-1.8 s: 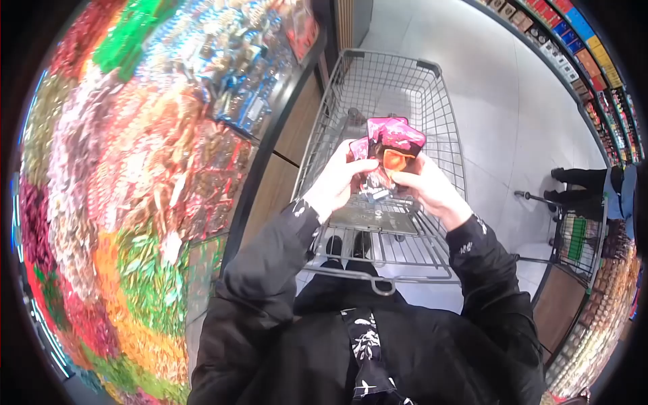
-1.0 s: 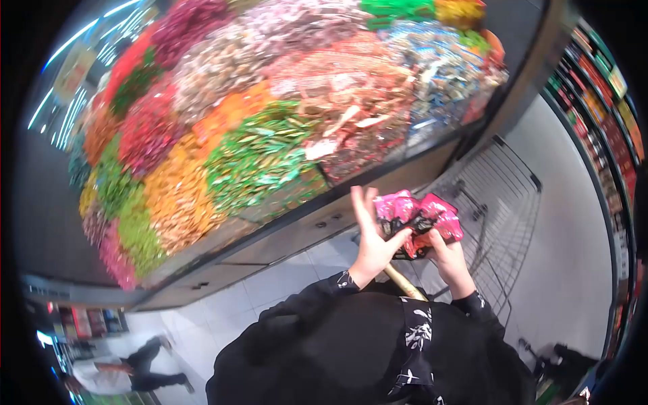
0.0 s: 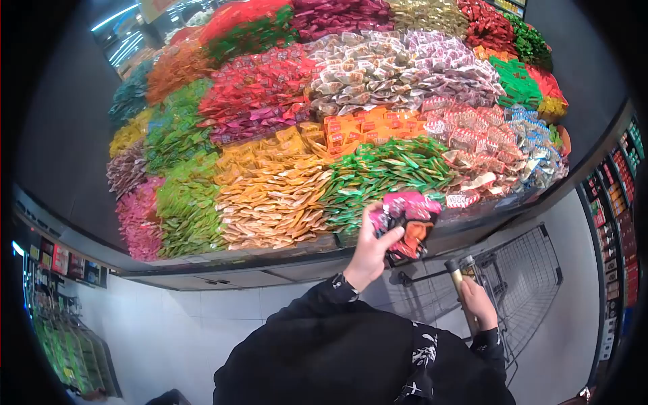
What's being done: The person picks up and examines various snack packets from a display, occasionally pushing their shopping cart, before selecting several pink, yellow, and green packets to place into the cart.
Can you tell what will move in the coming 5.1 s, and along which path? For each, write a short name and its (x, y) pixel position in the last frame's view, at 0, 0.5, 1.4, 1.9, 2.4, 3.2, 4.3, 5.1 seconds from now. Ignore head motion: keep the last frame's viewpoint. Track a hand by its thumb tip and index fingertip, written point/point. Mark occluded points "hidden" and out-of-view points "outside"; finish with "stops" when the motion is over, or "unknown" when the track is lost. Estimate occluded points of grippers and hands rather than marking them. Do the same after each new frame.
metal shopping cart: (508, 281) (496, 284) (525, 236) (525, 236) (525, 236) (525, 236) (525, 236) hidden
pink and black snack packet: (413, 225) (367, 198) (407, 185) (364, 141) (337, 86) outside hidden hidden
pink and black snack packet: hidden hidden hidden (340, 153) (312, 113) (316, 91) (338, 32) outside
pink and black snack packet: (387, 225) (336, 201) (378, 188) (330, 162) (303, 125) (304, 105) (323, 59) (318, 57)
left hand: (402, 230)/(386, 204) (350, 207)/(333, 181) (384, 185)/(380, 167) (328, 138)/(329, 123) (300, 100)/(301, 95) (299, 83)/(299, 80) (318, 37)/(317, 36) (315, 56)/(306, 43)
right hand: (460, 284)/(464, 280) (443, 285)/(451, 289) (418, 177)/(418, 167) (371, 122)/(371, 116) (344, 75)/(341, 68) outside (343, 32)/(341, 20) outside

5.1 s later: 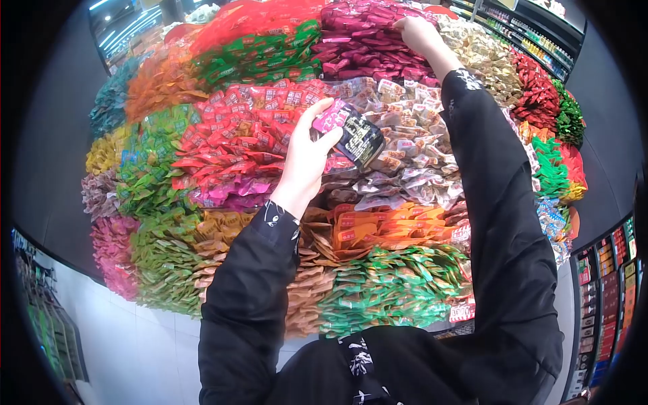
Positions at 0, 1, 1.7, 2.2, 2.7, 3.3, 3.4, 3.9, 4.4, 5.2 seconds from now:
pink and black snack packet: (395, 27) (431, 23) hidden hidden hidden hidden hidden hidden hidden hidden
pink and black snack packet: (349, 134) (359, 61) (362, 91) (379, 56) (387, 11) (379, 29) hidden hidden hidden hidden
left hand: (345, 132)/(334, 102) (356, 48)/(332, 19) (363, 91)/(349, 60) (361, 89)/(341, 63) (351, 91)/(349, 76) (365, 110)/(368, 102) (362, 113)/(366, 105) (326, 178)/(331, 176) (403, 351)/(410, 349) outside
right hand: (402, 29)/(391, 24) (438, 22)/(433, 11) (416, 43)/(414, 34) (388, 53)/(374, 41) (396, 9)/(387, 4) (384, 26)/(385, 29) (377, 30)/(379, 34) (393, 153)/(379, 143) (467, 371)/(469, 367) outside

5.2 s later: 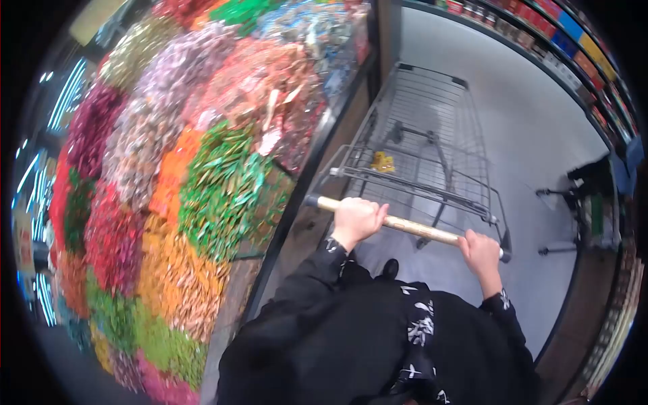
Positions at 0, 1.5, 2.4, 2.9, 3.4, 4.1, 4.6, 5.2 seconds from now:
metal shopping cart: (420, 152) (374, 236) (365, 287) (356, 290) (345, 301) (343, 325) stops
yellow snack packet: (383, 162) (383, 162) (383, 162) (383, 162) (383, 162) (383, 162) (383, 162) (298, 328)
left hand: (385, 207)/(372, 216) (318, 324)/(304, 325) (302, 385)/(295, 387) (283, 394)/(277, 394) (267, 401)/(262, 394) outside (271, 366)/(276, 362) (292, 344)/(291, 338)
right hand: (459, 240)/(471, 244) (382, 351)/(399, 349) (362, 404)/(377, 404) outside outside outside outside (302, 324)/(311, 316)

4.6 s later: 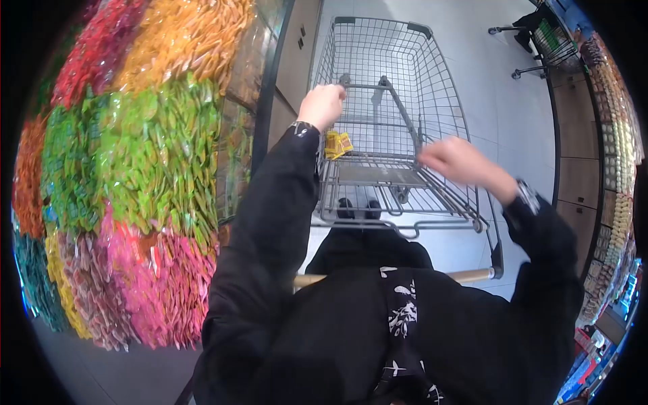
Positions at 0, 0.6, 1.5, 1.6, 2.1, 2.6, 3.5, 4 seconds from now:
yellow snack packet: hidden hidden hidden hidden (365, 139) (339, 240) (153, 297) (111, 312)
yellow snack packet: (337, 145) (331, 143) (326, 143) (331, 137) (354, 155) (339, 257) (182, 316) (145, 315)
left hand: (338, 102)/(342, 101) (333, 154)/(327, 153) (329, 148)/(314, 141) (326, 144)/(313, 138) (355, 148)/(343, 120) (341, 261)/(316, 216) (188, 328)/(155, 290) (133, 327)/(122, 310)
right hand: (423, 162)/(427, 166) (333, 141)/(340, 131) (327, 150)/(329, 140) (331, 142)/(333, 131) (364, 145)/(350, 124) (344, 251)/(333, 221) (156, 300)/(140, 286) (108, 313)/(98, 298)

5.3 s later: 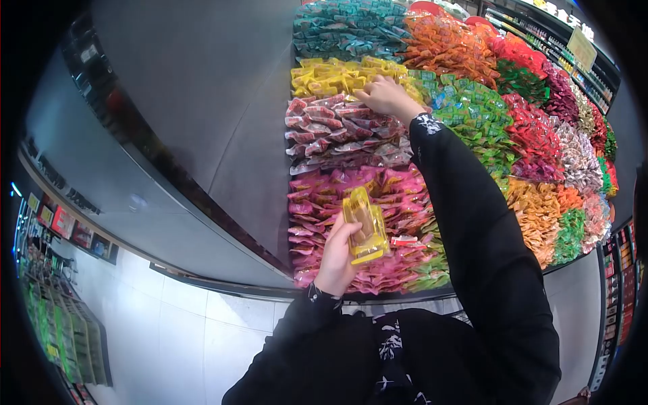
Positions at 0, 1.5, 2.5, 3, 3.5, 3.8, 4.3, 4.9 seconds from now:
yellow snack packet: (361, 221) (373, 65) (343, 86) hidden hidden hidden hidden hidden
yellow snack packet: hidden (388, 215) (372, 217) (376, 203) (411, 76) (380, 68) (366, 89) hidden
yellow snack packet: (370, 236) (386, 218) (369, 220) (373, 209) (377, 196) (356, 204) (343, 199) (409, 156)
left hand: (360, 219)/(360, 202) (384, 206)/(383, 190) (367, 208)/(364, 194) (369, 191)/(365, 177) (370, 203)/(363, 175) (352, 213)/(349, 190) (342, 208)/(334, 183) (393, 190)/(374, 156)
right hand: (363, 90)/(368, 90) (379, 67)/(376, 55) (346, 88)/(347, 85) (383, 205)/(366, 176) (416, 84)/(414, 66) (385, 67)/(379, 58) (362, 89)/(366, 85) (416, 157)/(409, 140)

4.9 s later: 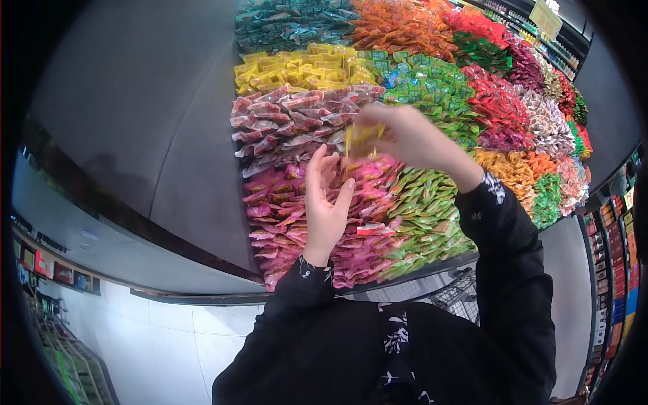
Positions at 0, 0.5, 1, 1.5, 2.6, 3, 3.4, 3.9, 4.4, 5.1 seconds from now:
metal shopping cart: (456, 296) (456, 296) (456, 296) (456, 296) (500, 338) (487, 344) (467, 339) (433, 341) (410, 369) (365, 403)
yellow snack packet: (361, 142) (323, 54) (311, 66) hidden hidden hidden hidden hidden hidden hidden
left hand: (348, 181)/(323, 147) (325, 208)/(327, 198) (320, 221)/(323, 213) (389, 236)/(394, 229) (446, 358)/(435, 351) (438, 362)/(422, 358) (416, 360)/(401, 352) (386, 364)/(371, 351) (353, 379)/(341, 364) (283, 397)/(286, 378)
right hand: (368, 142)/(359, 124) (331, 54)/(321, 40) (311, 70)/(311, 67) (416, 156)/(408, 144) outside outside outside outside outside outside

